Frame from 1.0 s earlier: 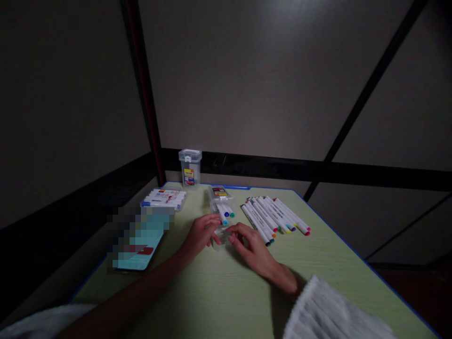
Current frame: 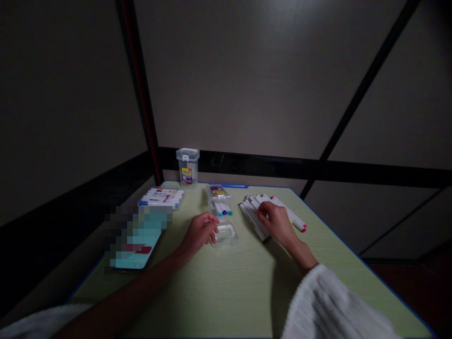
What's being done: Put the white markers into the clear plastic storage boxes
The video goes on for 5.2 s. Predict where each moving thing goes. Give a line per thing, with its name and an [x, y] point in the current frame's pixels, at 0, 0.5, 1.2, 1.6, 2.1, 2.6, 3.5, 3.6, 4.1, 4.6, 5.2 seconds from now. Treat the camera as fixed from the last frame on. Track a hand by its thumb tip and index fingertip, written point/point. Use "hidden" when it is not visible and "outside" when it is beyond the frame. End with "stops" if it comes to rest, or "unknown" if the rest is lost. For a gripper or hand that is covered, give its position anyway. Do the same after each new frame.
white marker with black cap: [255, 218] [255, 218] [255, 218] [252, 215] [253, 207] [256, 185] [236, 213] [234, 213] [234, 214] [233, 215] [233, 218]
left hand: [216, 225]/[218, 223] [217, 224]/[218, 224] [217, 225]/[218, 224] [217, 225]/[219, 223] [216, 225]/[218, 223] [217, 222]/[217, 221] [207, 205]/[216, 217] [207, 205]/[216, 219] [207, 208]/[216, 219] [206, 208]/[216, 218] [211, 210]/[220, 221]
right hand: [260, 212]/[259, 215] [261, 217]/[264, 219] [251, 230]/[259, 231] [250, 230]/[258, 232] [256, 213]/[259, 220] [265, 201]/[263, 207] [246, 213]/[248, 222] stops

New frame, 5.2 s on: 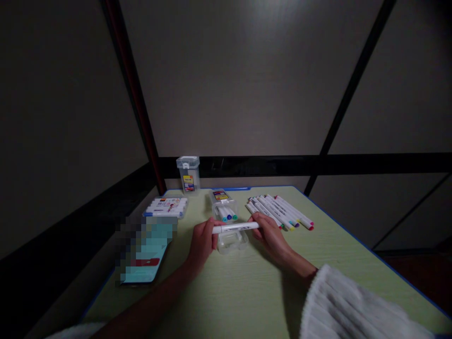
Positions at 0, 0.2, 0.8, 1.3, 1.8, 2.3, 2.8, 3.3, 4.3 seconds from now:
left hand: [216, 217]/[225, 226] [219, 220]/[229, 229] [217, 219]/[227, 228] [216, 218]/[227, 226] [214, 216]/[226, 226] [217, 220]/[221, 226] [220, 221]/[221, 224] [225, 225]/[225, 221] [237, 238]/[233, 232]

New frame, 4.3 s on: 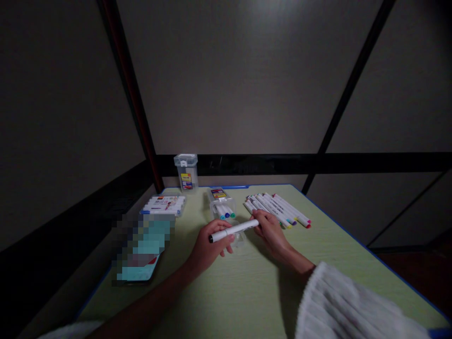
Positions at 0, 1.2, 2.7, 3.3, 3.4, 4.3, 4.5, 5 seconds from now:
left hand: [235, 236]/[231, 230] [210, 213]/[223, 223] [217, 220]/[218, 219] [217, 220]/[216, 217] [217, 221]/[216, 218] [209, 215]/[217, 222] [211, 216]/[218, 222] [210, 214]/[221, 224]
right hand: [253, 210]/[253, 223] [248, 215]/[249, 218] [253, 212]/[250, 224] [255, 208]/[248, 219] [255, 209]/[249, 219] [249, 213]/[247, 221] [248, 214]/[248, 221] [249, 219]/[249, 219]

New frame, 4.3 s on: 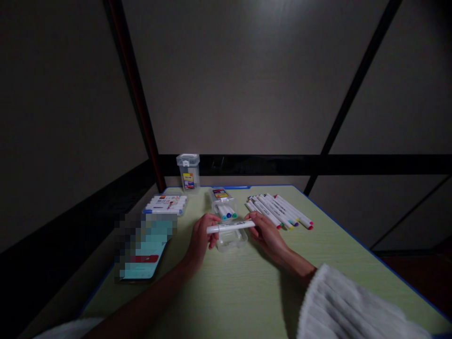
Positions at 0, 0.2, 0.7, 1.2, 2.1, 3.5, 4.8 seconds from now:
left hand: [211, 215]/[219, 222] [212, 216]/[219, 222] [212, 214]/[222, 224] [213, 214]/[220, 224] [213, 215]/[218, 224] [221, 222]/[224, 224] [210, 214]/[215, 231]
right hand: [250, 214]/[248, 222] [250, 214]/[250, 221] [251, 219]/[251, 219] [256, 209]/[250, 223] [249, 219]/[250, 221] [255, 210]/[260, 226] [263, 207]/[253, 214]

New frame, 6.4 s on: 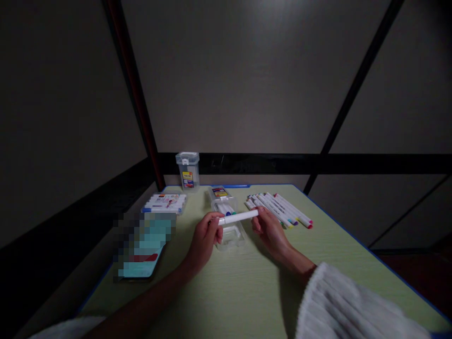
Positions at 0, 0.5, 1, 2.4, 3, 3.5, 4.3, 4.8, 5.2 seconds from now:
white marker with black cap: [236, 218] [237, 222] [235, 221] [236, 218] [236, 219] [236, 223] [239, 228] stops
left hand: [219, 217]/[224, 219] [229, 231]/[233, 223] [227, 226]/[229, 224] [214, 212]/[219, 233] [214, 212]/[218, 233] [227, 229]/[229, 228] [234, 239]/[235, 228] [233, 237]/[234, 228] [232, 236]/[231, 234]
right hand: [258, 206]/[256, 215] [259, 205]/[261, 219] [259, 206]/[259, 218] [251, 214]/[249, 213] [252, 213]/[254, 220] [254, 209]/[258, 222] [255, 209]/[264, 223] [254, 209]/[261, 222] [255, 209]/[259, 226]

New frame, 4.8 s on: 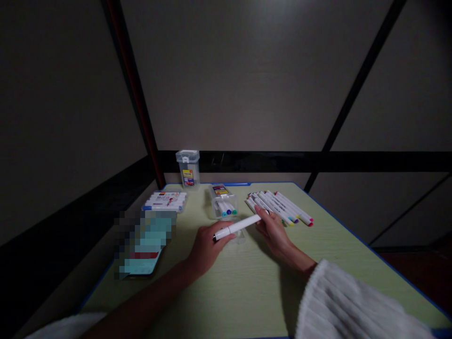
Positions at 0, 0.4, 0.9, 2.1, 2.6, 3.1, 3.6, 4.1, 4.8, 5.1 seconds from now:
white marker with black cap: [239, 225] [237, 225] [233, 223] [235, 223] [235, 222] [234, 218] [236, 216] [240, 207] [218, 221] [220, 219]
left hand: [234, 235]/[235, 225] [233, 233]/[231, 231] [222, 216]/[221, 238] [223, 214]/[227, 236] [227, 218]/[227, 232] [227, 222]/[221, 222] [226, 221]/[219, 221] [211, 214]/[209, 214] [215, 216]/[212, 215] [218, 222]/[215, 217]
right hand: [255, 207]/[262, 220] [256, 207]/[260, 224] [257, 207]/[257, 227] [258, 205]/[257, 224] [258, 207]/[261, 220] [259, 206]/[253, 209] [266, 201]/[253, 206] [265, 204]/[257, 203] [243, 222]/[245, 219] [237, 230]/[239, 232]

